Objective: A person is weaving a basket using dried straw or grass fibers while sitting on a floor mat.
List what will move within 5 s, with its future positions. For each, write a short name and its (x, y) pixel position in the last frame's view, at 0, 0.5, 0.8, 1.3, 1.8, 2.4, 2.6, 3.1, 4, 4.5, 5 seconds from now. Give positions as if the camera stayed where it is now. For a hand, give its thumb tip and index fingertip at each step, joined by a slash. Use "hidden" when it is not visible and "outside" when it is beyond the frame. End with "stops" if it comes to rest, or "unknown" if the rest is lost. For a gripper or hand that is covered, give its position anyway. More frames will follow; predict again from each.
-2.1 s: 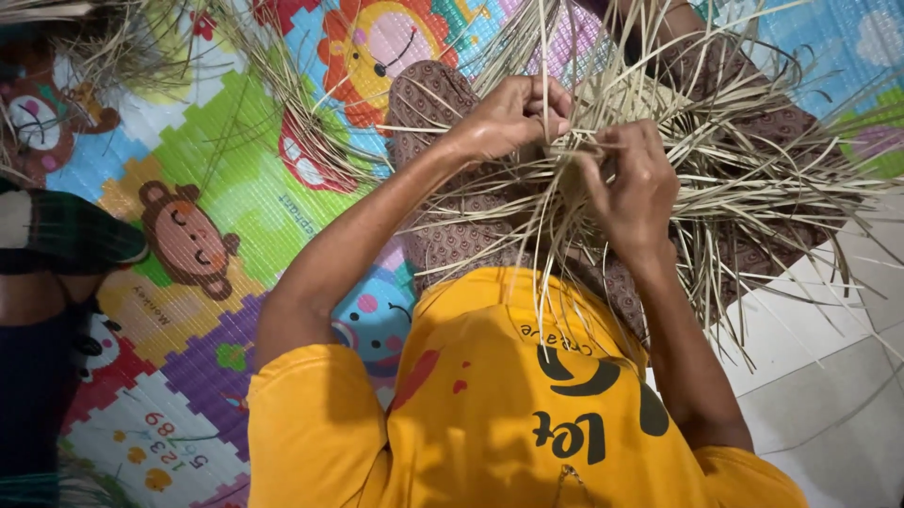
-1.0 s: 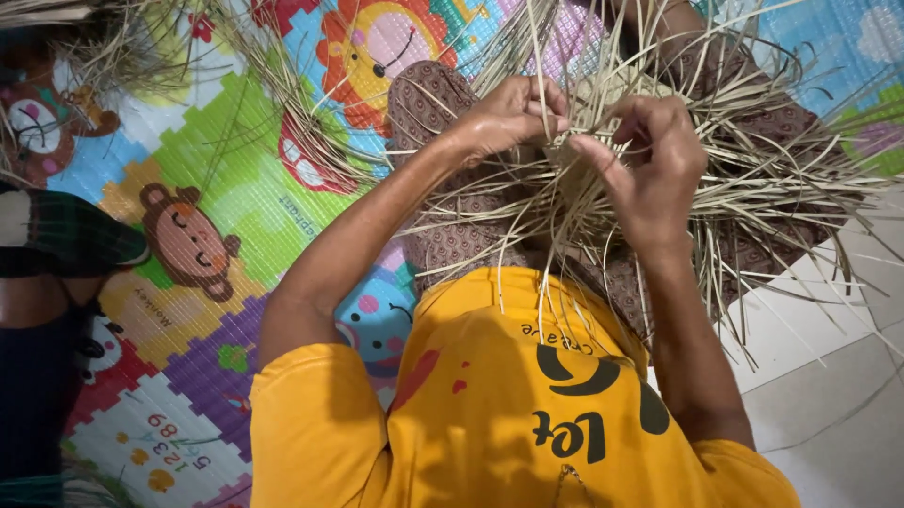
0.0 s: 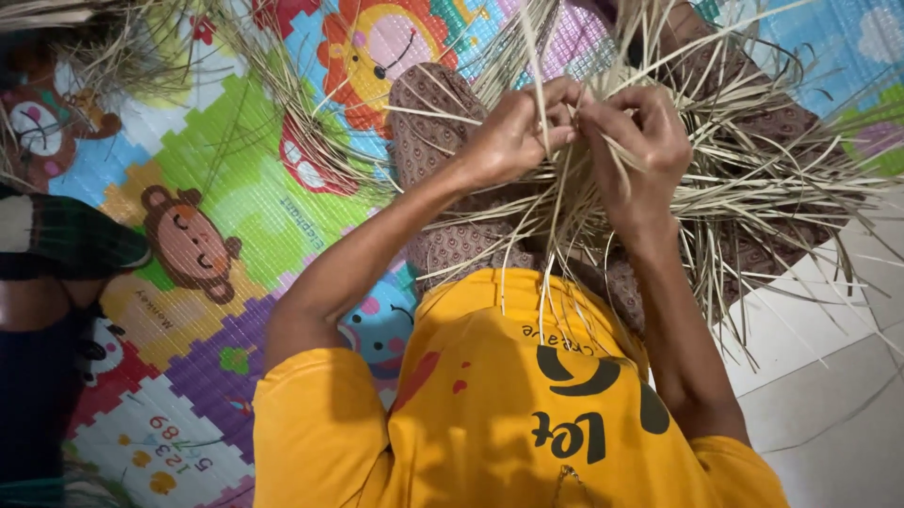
left hand: (571, 129)/(583, 113) (578, 130)/(576, 126) (573, 128)/(574, 122) (575, 126)/(571, 122) (571, 134)/(575, 124) (569, 133)/(562, 131) (571, 133)/(568, 133) (577, 133)/(573, 130) (571, 131)/(565, 128) (575, 132)/(565, 137) (574, 133)/(584, 119)
right hand: (588, 104)/(590, 113) (597, 126)/(613, 122) (617, 110)/(628, 99) (586, 134)/(595, 132) (580, 129)/(593, 124) (580, 137)/(588, 142) (579, 135)/(587, 141) (592, 122)/(607, 118) (568, 147)/(574, 150) (584, 131)/(593, 137) (594, 103)/(598, 111)

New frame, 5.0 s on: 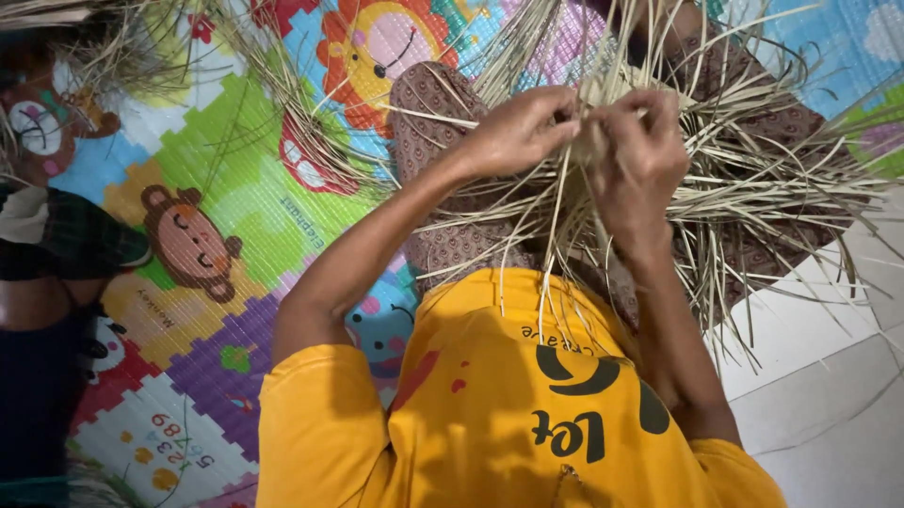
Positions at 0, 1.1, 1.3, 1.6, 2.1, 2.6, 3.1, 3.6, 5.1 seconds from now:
left hand: (576, 130)/(585, 116) (583, 127)/(581, 122) (581, 128)/(585, 91) (586, 125)/(592, 106) (588, 128)/(589, 112) (588, 129)/(590, 119) (592, 133)/(588, 107) (594, 130)/(578, 102) (588, 132)/(583, 124)
right hand: (595, 99)/(598, 108) (608, 67)/(619, 80) (618, 76)/(632, 80) (579, 141)/(589, 147) (586, 164)/(603, 150) (621, 132)/(623, 134) (656, 108)/(661, 110) (622, 175)/(626, 174) (613, 183)/(601, 196)

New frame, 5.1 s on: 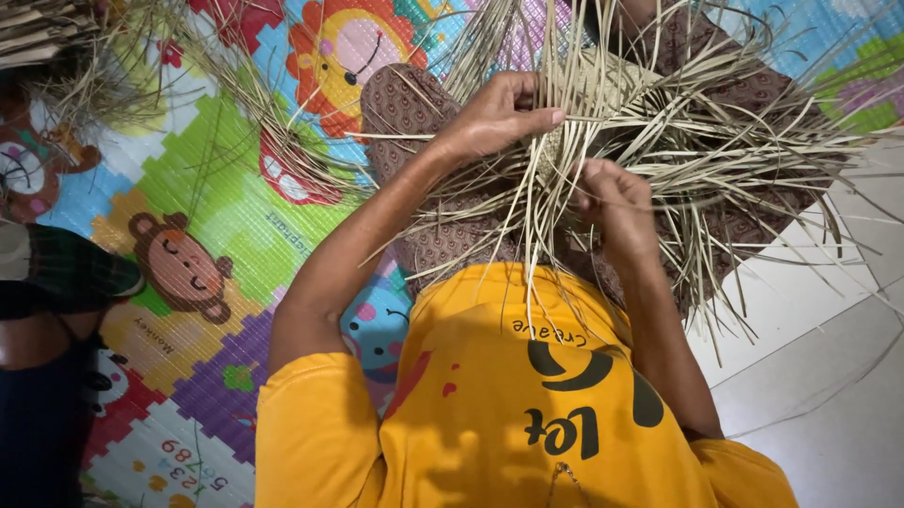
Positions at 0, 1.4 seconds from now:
right hand: (590, 165)/(580, 180) (610, 112)/(605, 114)

